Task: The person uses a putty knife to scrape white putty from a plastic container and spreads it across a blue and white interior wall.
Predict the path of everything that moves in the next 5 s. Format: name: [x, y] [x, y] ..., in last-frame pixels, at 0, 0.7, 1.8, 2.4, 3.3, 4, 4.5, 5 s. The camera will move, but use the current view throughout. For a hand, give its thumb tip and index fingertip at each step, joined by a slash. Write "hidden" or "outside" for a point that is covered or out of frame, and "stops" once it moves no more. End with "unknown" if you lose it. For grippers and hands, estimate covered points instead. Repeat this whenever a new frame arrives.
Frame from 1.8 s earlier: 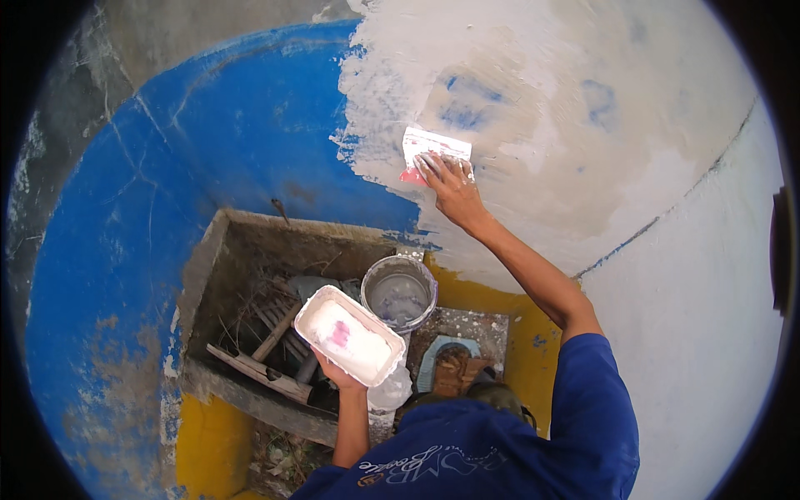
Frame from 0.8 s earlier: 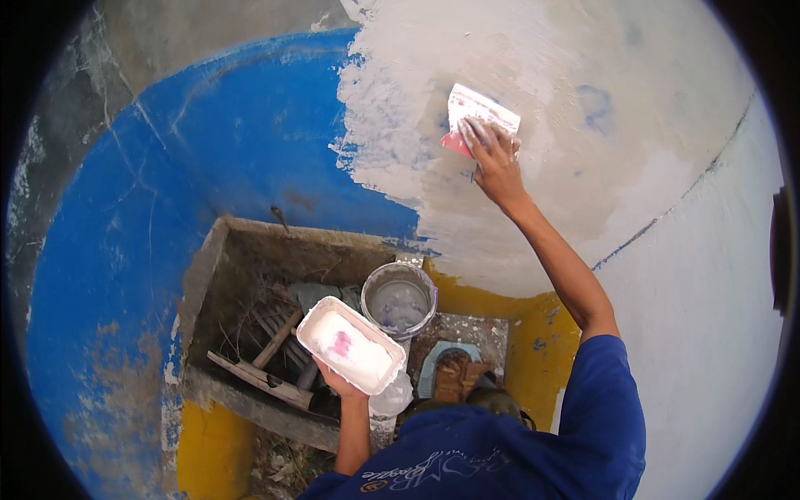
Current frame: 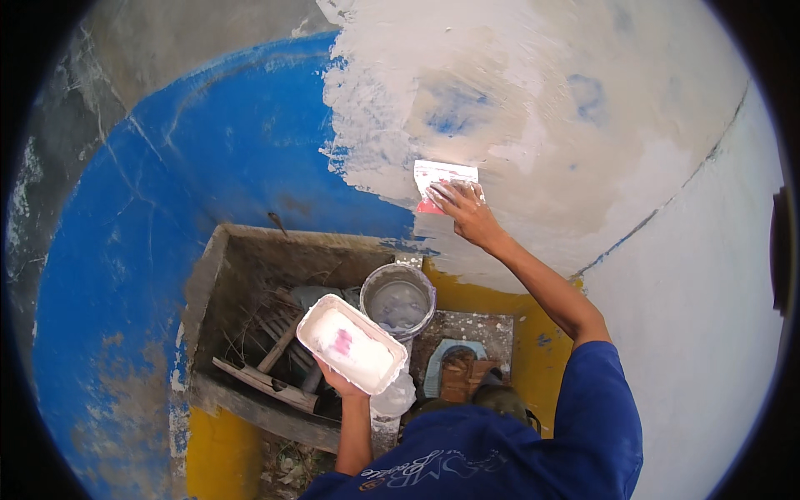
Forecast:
red putty knife coated in white putty: [445, 186] [497, 119] [466, 130] [506, 126] [500, 173] [516, 132] [498, 166] [505, 90]
left hand: [317, 351]/[333, 323] [317, 350]/[331, 322] [322, 352]/[337, 323] [315, 358]/[328, 329] [333, 347]/[348, 318] [324, 358]/[336, 333] [328, 348]/[341, 321] [326, 342]/[342, 313]
right hand: [462, 208]/[435, 186] [487, 163]/[470, 135] [471, 172]/[446, 148] [499, 171]/[486, 137] [493, 211]/[484, 183] [518, 173]/[509, 145] [508, 186]/[496, 160] [512, 120]/[493, 87]

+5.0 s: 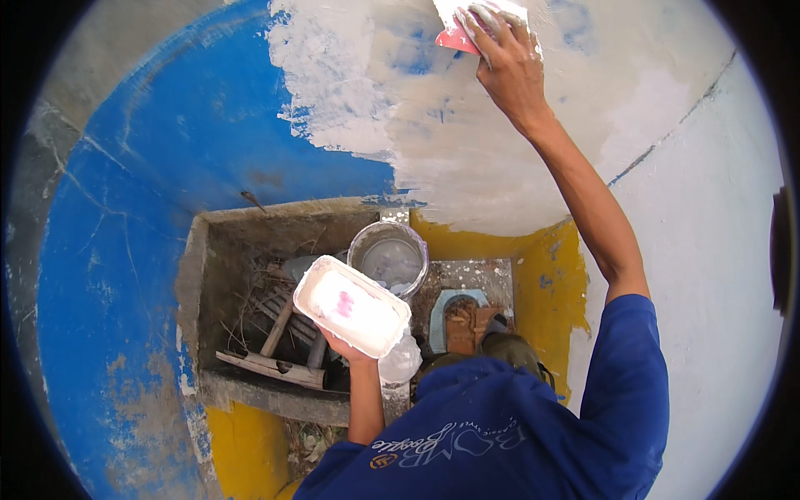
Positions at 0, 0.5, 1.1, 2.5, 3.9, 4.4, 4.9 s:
red putty knife coated in white putty: [478, 19] [484, 49] [481, 69] [438, 94] [458, 50] [448, 88] [389, 144]
rectangular plastic putty container: [351, 306] [343, 316] [352, 308] [343, 308] [329, 320] [331, 316] [337, 312]
left hand: [318, 318]/[330, 284] [308, 329]/[318, 298] [317, 320]/[329, 287] [310, 323]/[321, 292] [297, 337]/[307, 305] [299, 335]/[308, 304] [303, 329]/[314, 297]
right hand: [489, 51]/[462, 16] [486, 91]/[469, 54] [494, 105]/[476, 70] [443, 125]/[419, 98] [452, 95]/[433, 62] [456, 130]/[434, 101] [406, 167]/[380, 151]

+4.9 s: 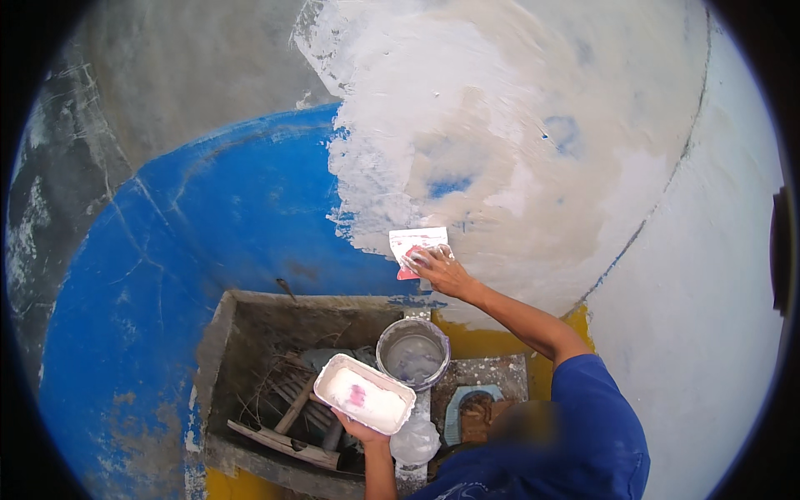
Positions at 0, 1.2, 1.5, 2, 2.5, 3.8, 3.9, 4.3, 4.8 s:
red putty knife coated in white putty: [418, 250] [450, 266] [503, 307] [556, 249] [509, 115] [554, 179] [578, 167] [548, 150] [587, 172]
rectangular plastic putty container: [364, 395] [370, 388] [385, 383] [453, 351] [482, 382] [449, 362] [449, 362] [449, 364] hidden
left hand: [331, 407]/[343, 381] [335, 400]/[349, 373] [350, 388]/[367, 364] [409, 359]/[430, 331] [447, 397]/[462, 368] [413, 365]/[434, 343] stops
right hand: [431, 270]/[410, 256] [460, 286]/[442, 268] [505, 318]/[503, 300] [568, 252]/[561, 242] [527, 138]/[506, 127] [542, 210]/[549, 175] [555, 201]/[565, 167] [534, 191]/[540, 156] [565, 202]/[576, 174]

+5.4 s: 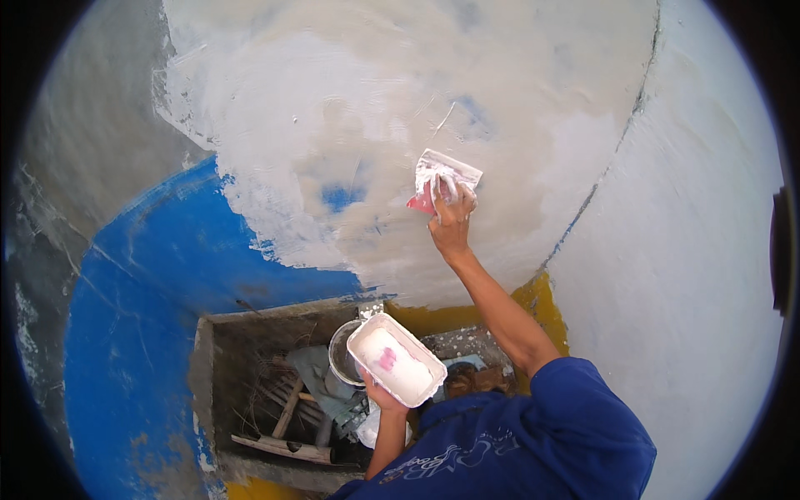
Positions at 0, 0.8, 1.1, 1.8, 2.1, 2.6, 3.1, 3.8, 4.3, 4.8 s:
red putty knife coated in white putty: [444, 181] [453, 169] [420, 208] [483, 139] [543, 164] [442, 189] [426, 220] [450, 188] [453, 163] [474, 170]
right hand: [443, 215]/[436, 181] [444, 207]/[445, 168] [433, 232]/[416, 201] [486, 180]/[480, 143] [526, 181]/[542, 156] [448, 212]/[450, 187] [436, 243]/[433, 218] [452, 210]/[455, 184] [448, 195]/[451, 159] [466, 196]/[470, 167]

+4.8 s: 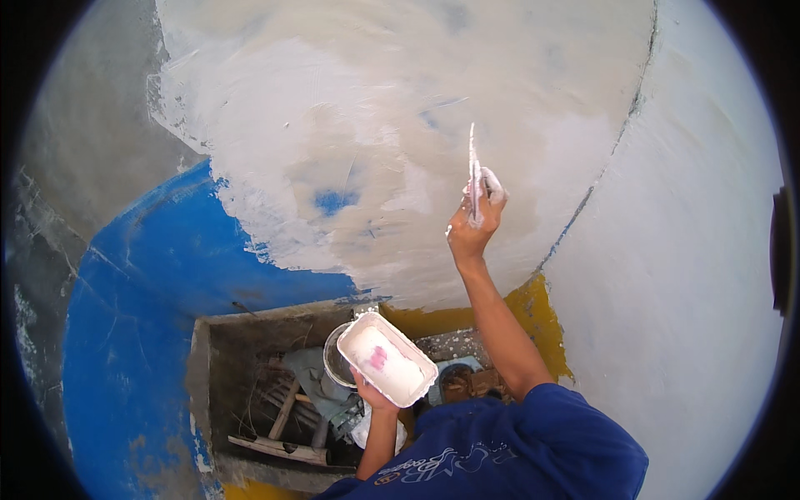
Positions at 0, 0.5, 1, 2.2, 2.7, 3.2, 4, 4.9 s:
red putty knife coated in white putty: [474, 172] [452, 158] [453, 148] [524, 111] [564, 135] [572, 126] [531, 166] [474, 265]
right hand: [466, 199]/[470, 170] [449, 192]/[453, 158] [442, 188]/[446, 149] [502, 146]/[512, 110] [532, 161]/[539, 132] [560, 153]/[562, 127] [529, 196]/[527, 169] [489, 282]/[482, 264]

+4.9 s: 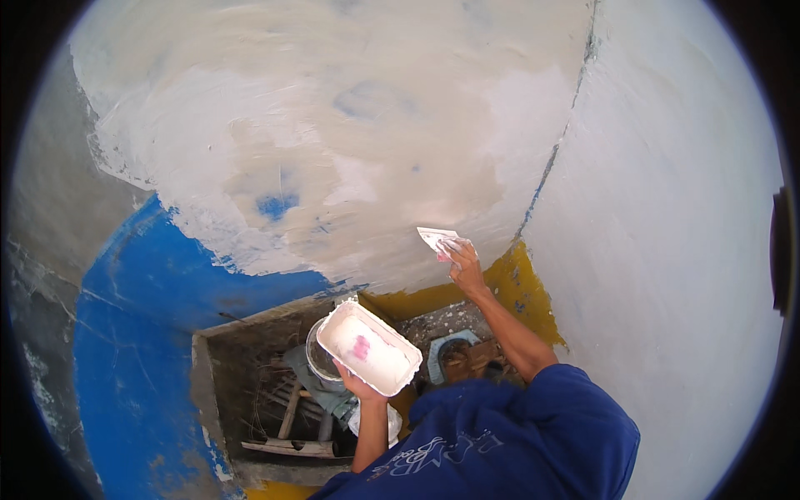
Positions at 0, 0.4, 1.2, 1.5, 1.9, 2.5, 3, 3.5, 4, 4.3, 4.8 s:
red putty knife coated in white putty: [440, 242] [529, 92] [485, 122] [451, 132] [534, 60] [453, 129] [479, 120] [483, 153] [487, 154] [527, 78] [546, 80]
rectangular plastic putty container: [369, 347] [365, 353] [378, 341] [383, 341] [385, 342] [385, 340] [388, 336] [393, 338] stops
left hand: [334, 360]/[349, 335] [334, 364]/[345, 337] [342, 351]/[359, 325] [350, 351]/[369, 324] [349, 354]/[368, 326] [350, 352]/[367, 325] [352, 347]/[371, 322] [357, 349]/[376, 324] [363, 342]/[383, 317] [365, 345]/[387, 320] [364, 348]/[383, 324]
right hand: [459, 258]/[447, 241] [520, 129]/[519, 98] [490, 151]/[485, 125] [464, 163]/[451, 134] [526, 98]/[527, 65] [487, 149]/[468, 124] [500, 147]/[484, 119] [512, 169]/[489, 148] [502, 169]/[496, 148] [523, 118]/[524, 90] [544, 98]/[549, 82]

